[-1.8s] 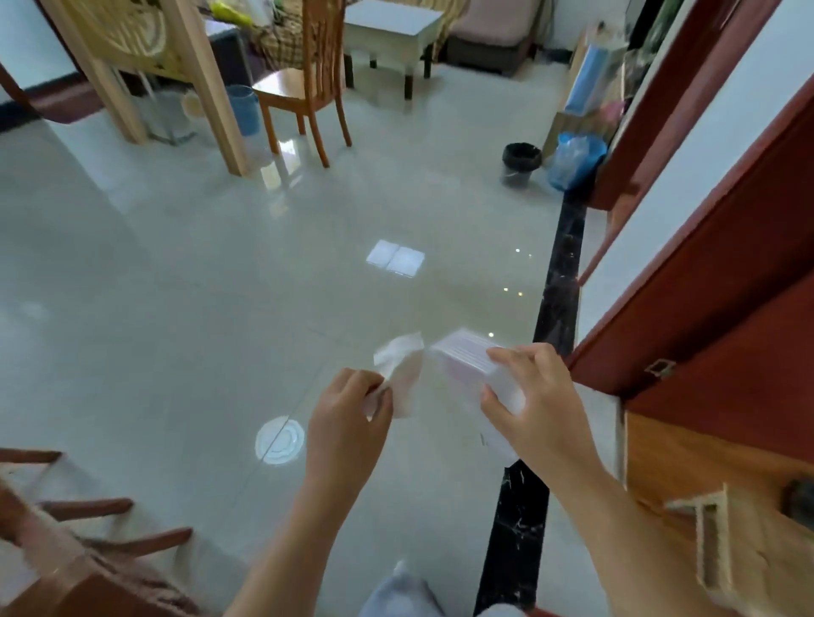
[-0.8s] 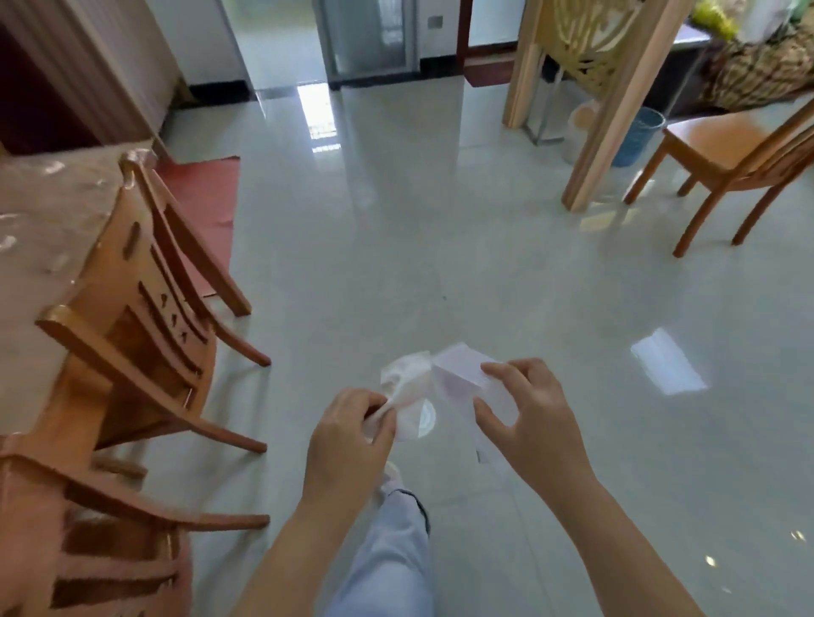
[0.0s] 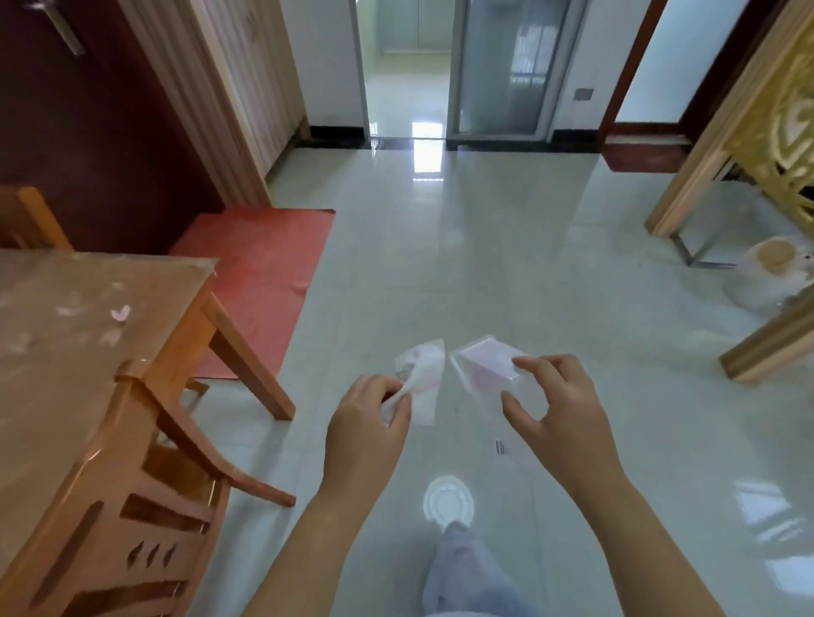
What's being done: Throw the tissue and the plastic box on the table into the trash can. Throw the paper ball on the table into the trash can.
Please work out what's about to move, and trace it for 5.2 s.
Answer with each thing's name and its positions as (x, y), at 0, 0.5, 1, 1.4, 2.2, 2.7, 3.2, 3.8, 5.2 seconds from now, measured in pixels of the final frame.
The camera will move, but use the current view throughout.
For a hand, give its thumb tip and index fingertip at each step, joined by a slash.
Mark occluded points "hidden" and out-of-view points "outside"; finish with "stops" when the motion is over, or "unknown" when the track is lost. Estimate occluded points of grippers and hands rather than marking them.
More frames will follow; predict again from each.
white tissue sheet: (418, 379) (344, 200) (238, 116) (169, 90) (4, 97) outside outside outside outside
translucent plastic box: (492, 383) (391, 182) (266, 104) (201, 81) (35, 85) outside outside outside outside
left hand: (403, 394)/(402, 391) (335, 215)/(333, 212) (233, 128)/(230, 124) (171, 101)/(165, 99) (13, 111)/(5, 110) outside outside outside outside
right hand: (505, 396)/(514, 360) (402, 206)/(401, 187) (280, 125)/(276, 111) (214, 97)/(206, 86) (47, 98)/(29, 89) outside outside outside outside

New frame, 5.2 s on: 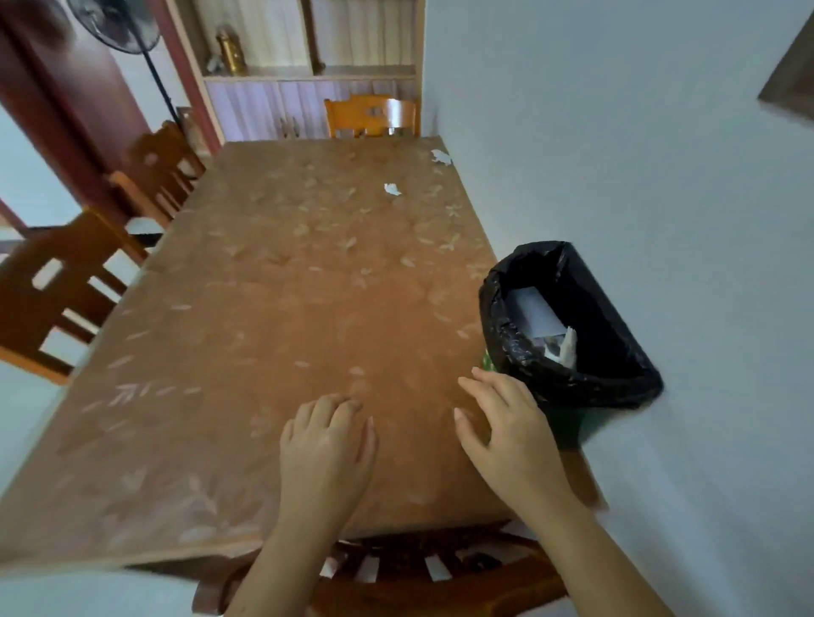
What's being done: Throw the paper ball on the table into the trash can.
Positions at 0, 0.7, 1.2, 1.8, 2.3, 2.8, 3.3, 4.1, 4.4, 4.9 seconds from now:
left hand: (361, 435)/(355, 417) outside outside outside outside outside (33, 132)/(34, 126) (164, 74)/(169, 73) (209, 64)/(217, 70) (286, 63)/(291, 64)
right hand: (457, 409)/(460, 377) outside outside outside outside outside (64, 137)/(76, 133) (188, 83)/(195, 80) (227, 82)/(235, 80) (289, 72)/(296, 69)

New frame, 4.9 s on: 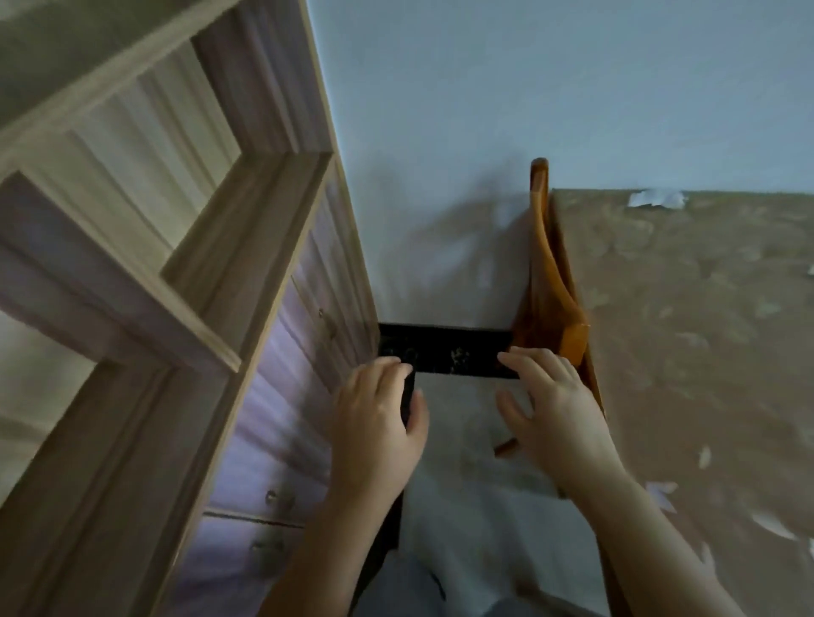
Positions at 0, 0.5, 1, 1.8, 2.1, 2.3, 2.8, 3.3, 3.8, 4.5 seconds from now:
larger crumpled white paper ball: (656, 198) (656, 198) (656, 198) (673, 191) (675, 201) (696, 200) (779, 193) (750, 197) (721, 207) (710, 234)
smaller crumpled white paper ball: hidden outside outside outside outside outside outside outside (734, 298) (704, 306)
left hand: (411, 392)/(405, 376) (497, 247)/(495, 235) (596, 169)/(597, 161) (659, 203)/(663, 198) (658, 208)/(660, 209) (680, 207)/(684, 206) (756, 202)/(763, 198) (734, 206)/(740, 202) (700, 213)/(707, 210) (684, 239)/(687, 233)
right hand: (499, 388)/(500, 353) (573, 249)/(581, 232) (659, 200)/(672, 188) (712, 204)/(728, 200) (710, 216)/(727, 215) (721, 228)/(738, 227) outside (813, 270)/outside (728, 289)/(731, 294) (691, 296)/(693, 292)

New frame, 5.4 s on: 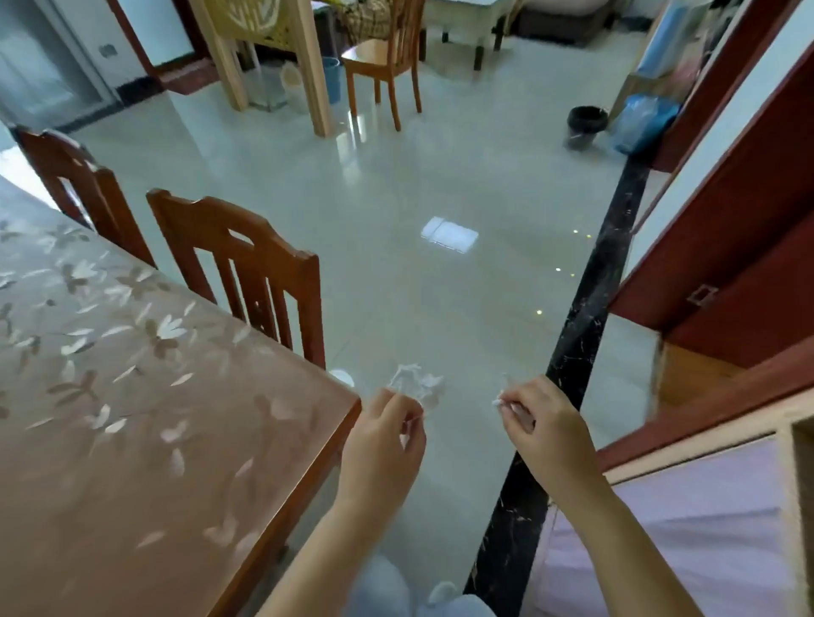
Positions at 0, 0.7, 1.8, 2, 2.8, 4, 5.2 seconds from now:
larger crumpled white paper ball: (413, 385) (471, 159) (305, 85) (241, 72) (103, 32) outside outside
smaller crumpled white paper ball: (509, 402) (523, 160) (347, 73) (280, 58) (137, 21) outside outside
left hand: (412, 422)/(416, 419) (469, 178)/(474, 171) (313, 95)/(314, 89) (251, 83)/(251, 78) (113, 42)/(113, 36) outside outside
right hand: (503, 405)/(504, 404) (520, 160)/(520, 158) (344, 73)/(345, 71) (279, 59)/(280, 57) (136, 23)/(137, 20) outside outside

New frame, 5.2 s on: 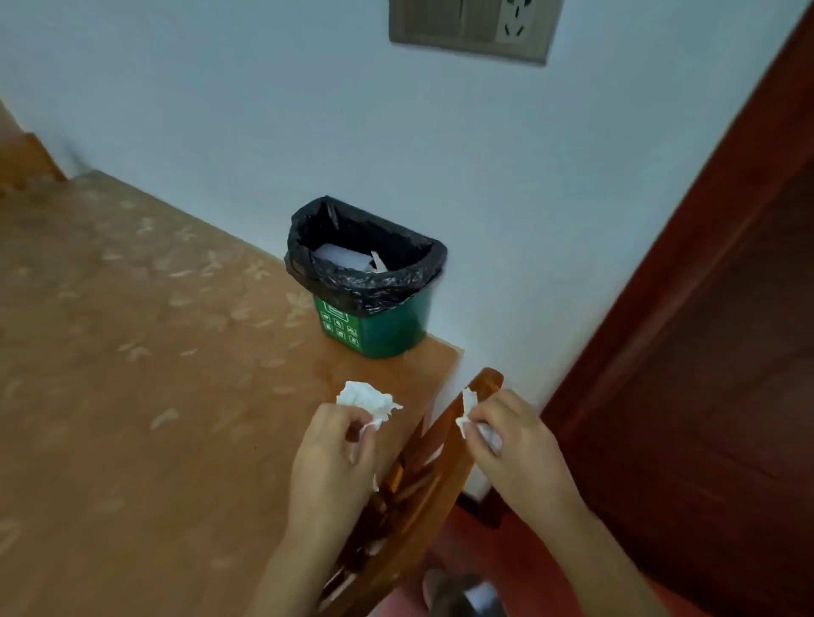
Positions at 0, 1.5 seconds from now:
larger crumpled white paper ball: (366, 403) (341, 219)
smaller crumpled white paper ball: (474, 421) (392, 248)
left hand: (368, 428)/(373, 427) (339, 232)/(335, 225)
right hand: (463, 421)/(472, 425) (422, 258)/(416, 244)

